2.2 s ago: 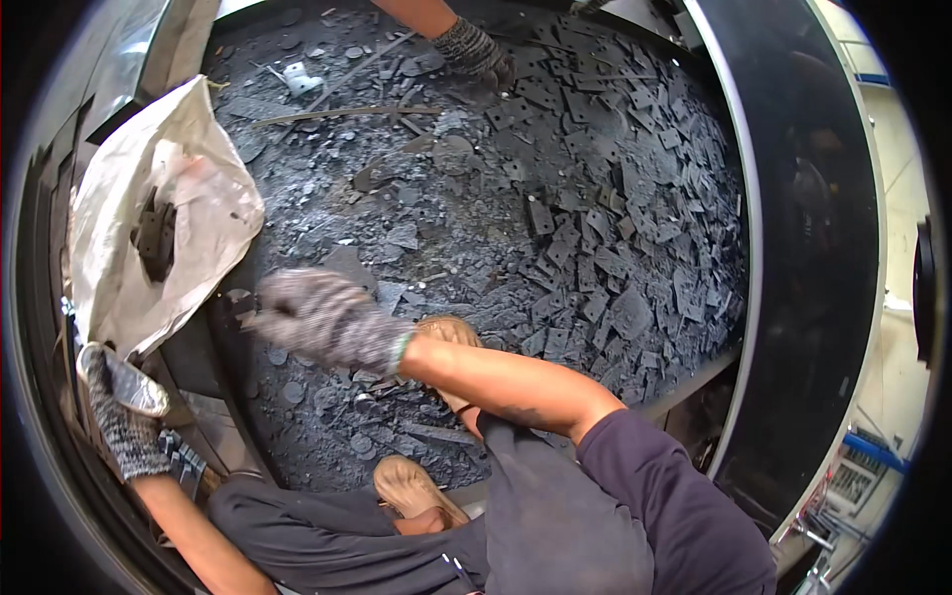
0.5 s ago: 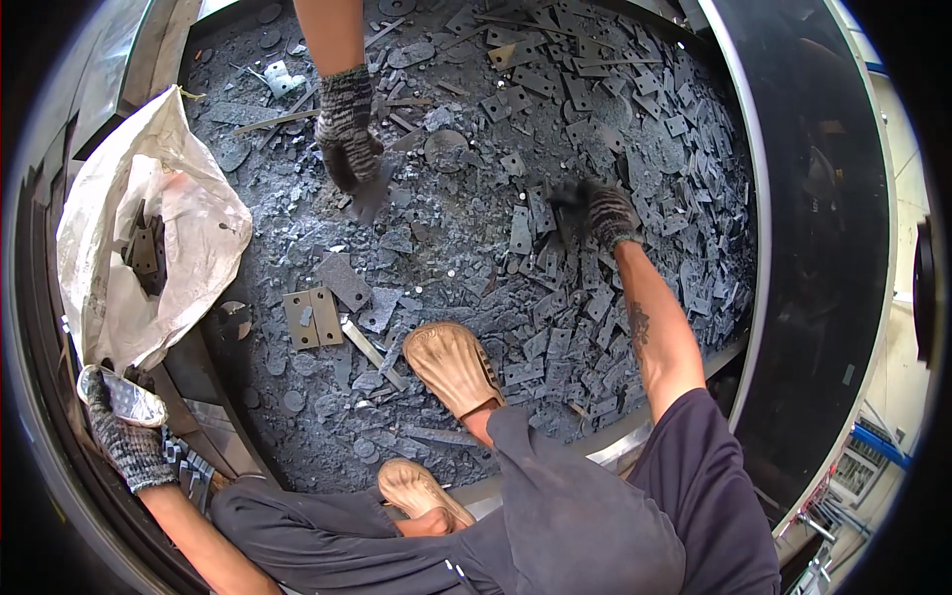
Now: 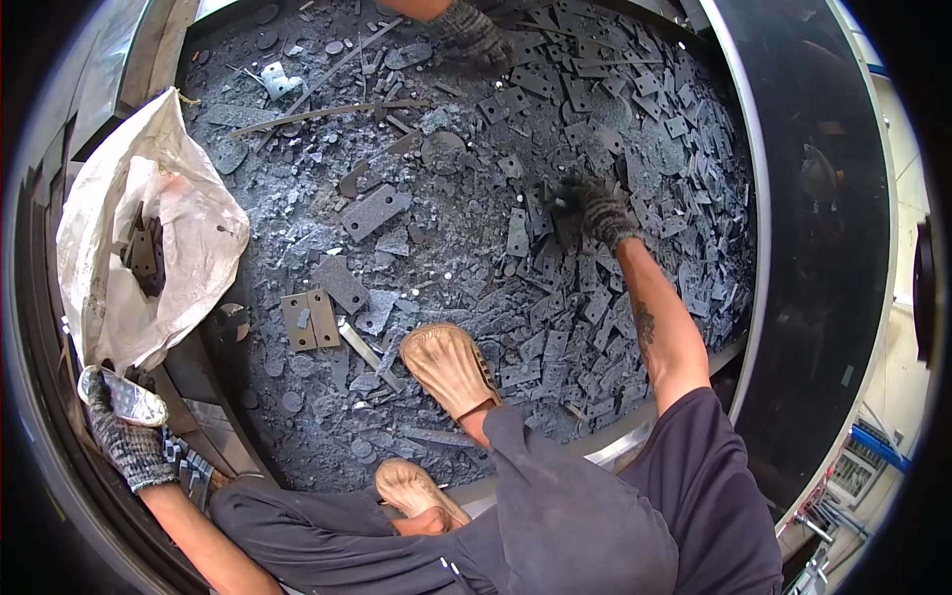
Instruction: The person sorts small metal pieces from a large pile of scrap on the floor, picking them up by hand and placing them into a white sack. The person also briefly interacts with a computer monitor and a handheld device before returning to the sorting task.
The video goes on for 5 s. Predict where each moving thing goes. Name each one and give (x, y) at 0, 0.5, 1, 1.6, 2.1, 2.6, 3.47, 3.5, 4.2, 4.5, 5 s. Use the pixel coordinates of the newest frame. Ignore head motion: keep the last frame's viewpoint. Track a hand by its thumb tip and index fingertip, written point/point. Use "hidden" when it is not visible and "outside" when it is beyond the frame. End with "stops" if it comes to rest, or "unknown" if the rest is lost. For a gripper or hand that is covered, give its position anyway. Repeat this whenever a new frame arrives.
small dark metal plates with holes: (568, 213) (571, 226) (571, 223) (562, 229) (551, 242) (534, 249) hidden hidden hidden hidden hidden
small dark metal plate with holes: hidden hidden hidden hidden hidden hidden (566, 240) (565, 240) (564, 251) (552, 238) (584, 255)
right hand: (555, 210)/(558, 193) (586, 220)/(587, 210) (577, 223)/(584, 210) (568, 246)/(562, 221) (577, 257)/(568, 233) (540, 244)/(554, 224) (537, 272)/(545, 260) (552, 266)/(562, 252) (549, 258)/(576, 248) (526, 248)/(572, 229) (559, 251)/(563, 251)

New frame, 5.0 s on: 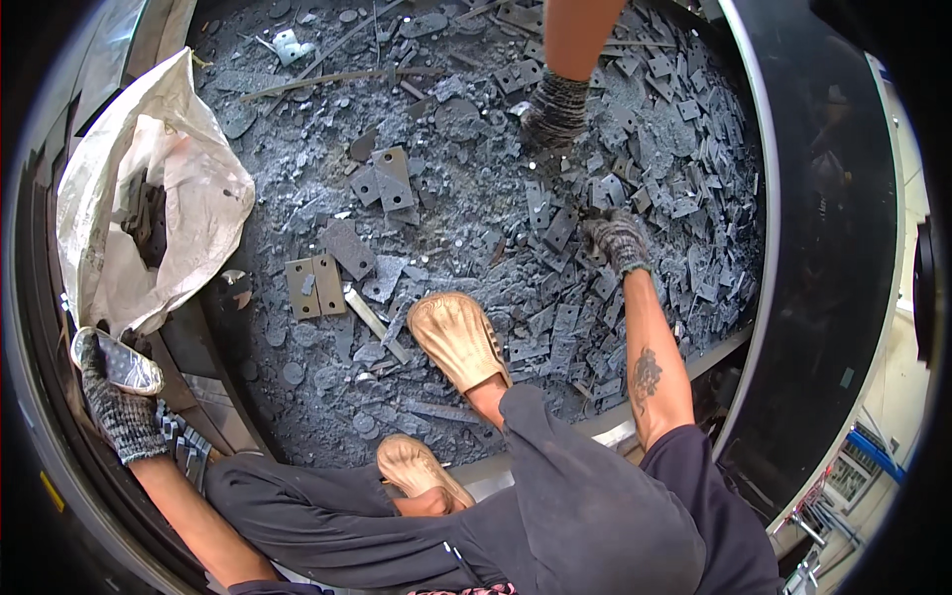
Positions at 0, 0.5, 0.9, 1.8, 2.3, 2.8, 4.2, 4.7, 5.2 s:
handheld remote in white case: (119, 361) hidden hidden (143, 349) (134, 350) (130, 386) (129, 367) (132, 367) (132, 378)
small dark metal plate with holes: (595, 228) (528, 200) hidden hidden (370, 190) hidden hidden hidden hidden
small gray metal plate with holes: hidden hidden hidden hidden hidden hidden (557, 241) (542, 192) (431, 205)
left hand: (88, 343)/(96, 333) (104, 280)/(114, 271) (116, 276)/(127, 264) (107, 326)/(116, 320) (102, 331)/(117, 326) (94, 363)/(96, 352) (94, 339)/(104, 335) (101, 338)/(107, 329) (94, 350)/(111, 345)
right hand: (570, 223)/(574, 224) (528, 203)/(536, 208) (546, 196)/(550, 203) (540, 187)/(555, 185) (357, 194)/(379, 167) (412, 275)/(412, 261) (573, 254)/(575, 250) (546, 204)/(559, 205) (425, 215)/(429, 204)

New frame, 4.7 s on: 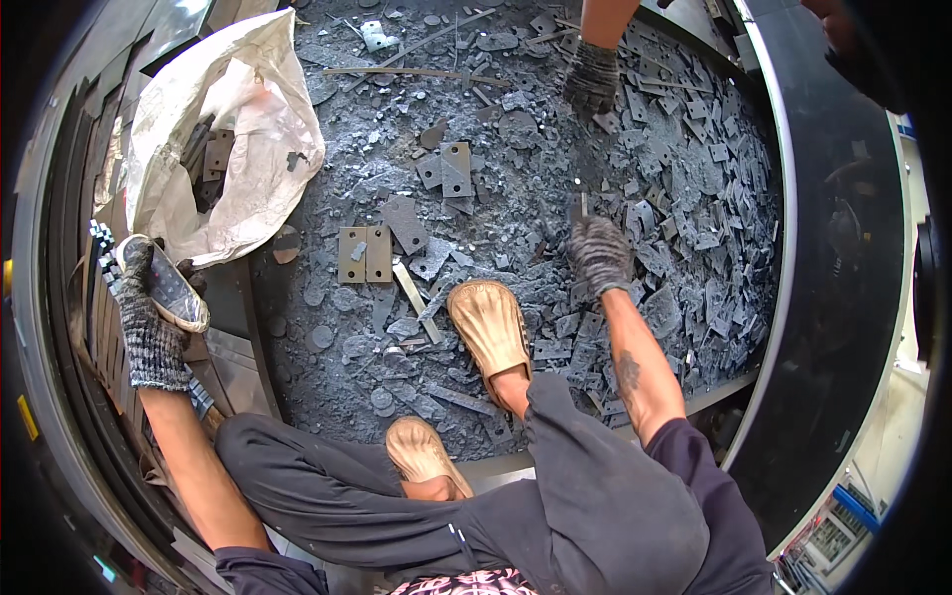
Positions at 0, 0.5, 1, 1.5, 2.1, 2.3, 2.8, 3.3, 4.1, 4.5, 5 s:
handheld remote in white case: (165, 284) (164, 291) (146, 311) (175, 259) (317, 236) (328, 232) (328, 239) (362, 252) (333, 290) (336, 292) (328, 299)
small gray metal plate with holes: (582, 208) (488, 197) hidden hidden hidden hidden hidden hidden hidden hidden hidden
shiny curved metal sheet: (660, 312) (660, 312) (660, 312) (660, 312) (660, 312) (660, 312) (660, 312) (660, 312) (657, 290) (601, 271) (598, 264)
left hand: (142, 244)/(147, 242) (134, 251)/(150, 255) (99, 290)/(136, 256) (146, 243)/(189, 212) (296, 199)/(320, 192) (307, 199)/(327, 193) (303, 203)/(321, 197) (342, 206)/(360, 219) (314, 244)/(340, 261) (325, 247)/(341, 256) (316, 254)/(331, 251)
right hand: (584, 219)/(594, 223) (482, 204)/(485, 196) (398, 235)/(392, 220) (485, 258)/(488, 245) (566, 292)/(568, 280) (571, 318)/(573, 307) (557, 371)/(562, 361) (575, 381)/(583, 368) (663, 303)/(669, 299) (626, 302)/(626, 303) (575, 276)/(616, 264)

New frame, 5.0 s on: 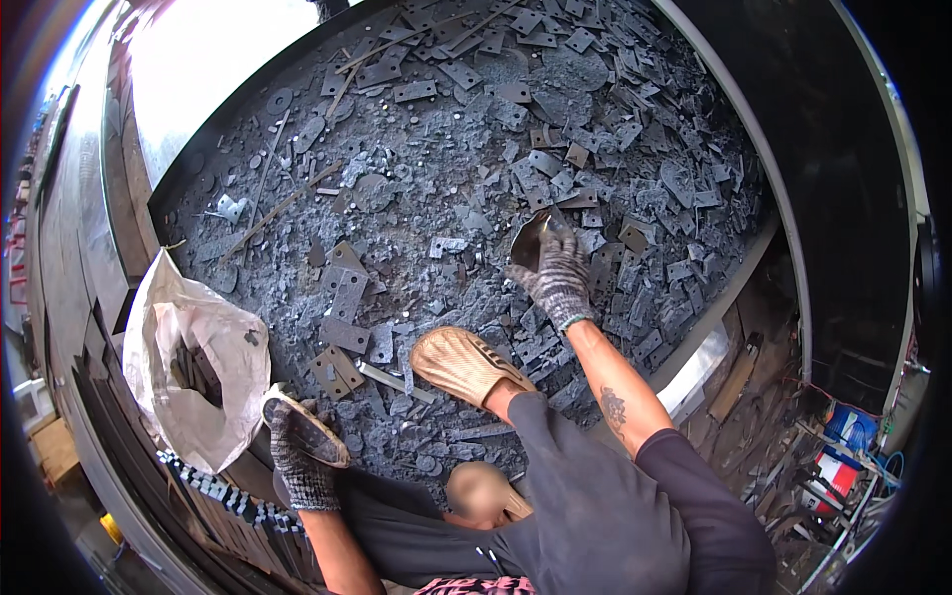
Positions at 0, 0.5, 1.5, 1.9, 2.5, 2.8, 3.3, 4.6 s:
handheld remote in white case: (308, 428) (303, 435) (302, 467) (295, 489) (309, 483) (307, 492) (311, 507) (425, 357)
shiny curved metal sheet: (531, 242) (557, 247) (336, 242) (365, 279) (381, 217) (311, 186) (345, 248) (268, 279)
left hand: (277, 408)/(294, 394) (274, 415)/(288, 397) (274, 457)/(289, 441) (268, 480)/(279, 461) (280, 474)/(294, 452) (279, 482)/(292, 463) (286, 498)/(295, 476) (411, 333)/(430, 323)
right hand: (514, 271)/(549, 230) (558, 246)/(549, 225) (361, 289)/(350, 226) (369, 314)/(356, 264) (415, 195)/(407, 185) (351, 252)/(334, 224) (347, 263)/(358, 254) (577, 332)/(578, 322)

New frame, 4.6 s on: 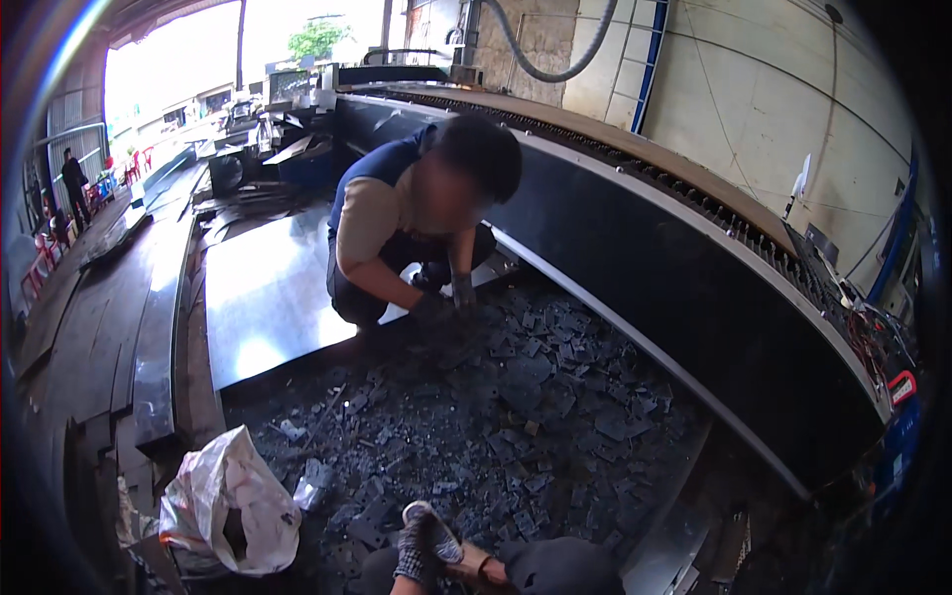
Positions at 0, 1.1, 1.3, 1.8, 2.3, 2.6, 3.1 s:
handheld remote in white case: (434, 533) (289, 564) (300, 583) outside outside outside outside
dark rectangular metal plate: hidden hidden (570, 453) (539, 449) (535, 448) (532, 449) (520, 439)
left hand: (427, 515)/(438, 514) (273, 535)/(272, 529) (284, 560)/(283, 558) outside outside outside outside
right hand: (546, 534)/(547, 528) (583, 469)/(582, 459) (572, 450)/(570, 441) (539, 462)/(539, 438) (535, 459)/(532, 443) stops

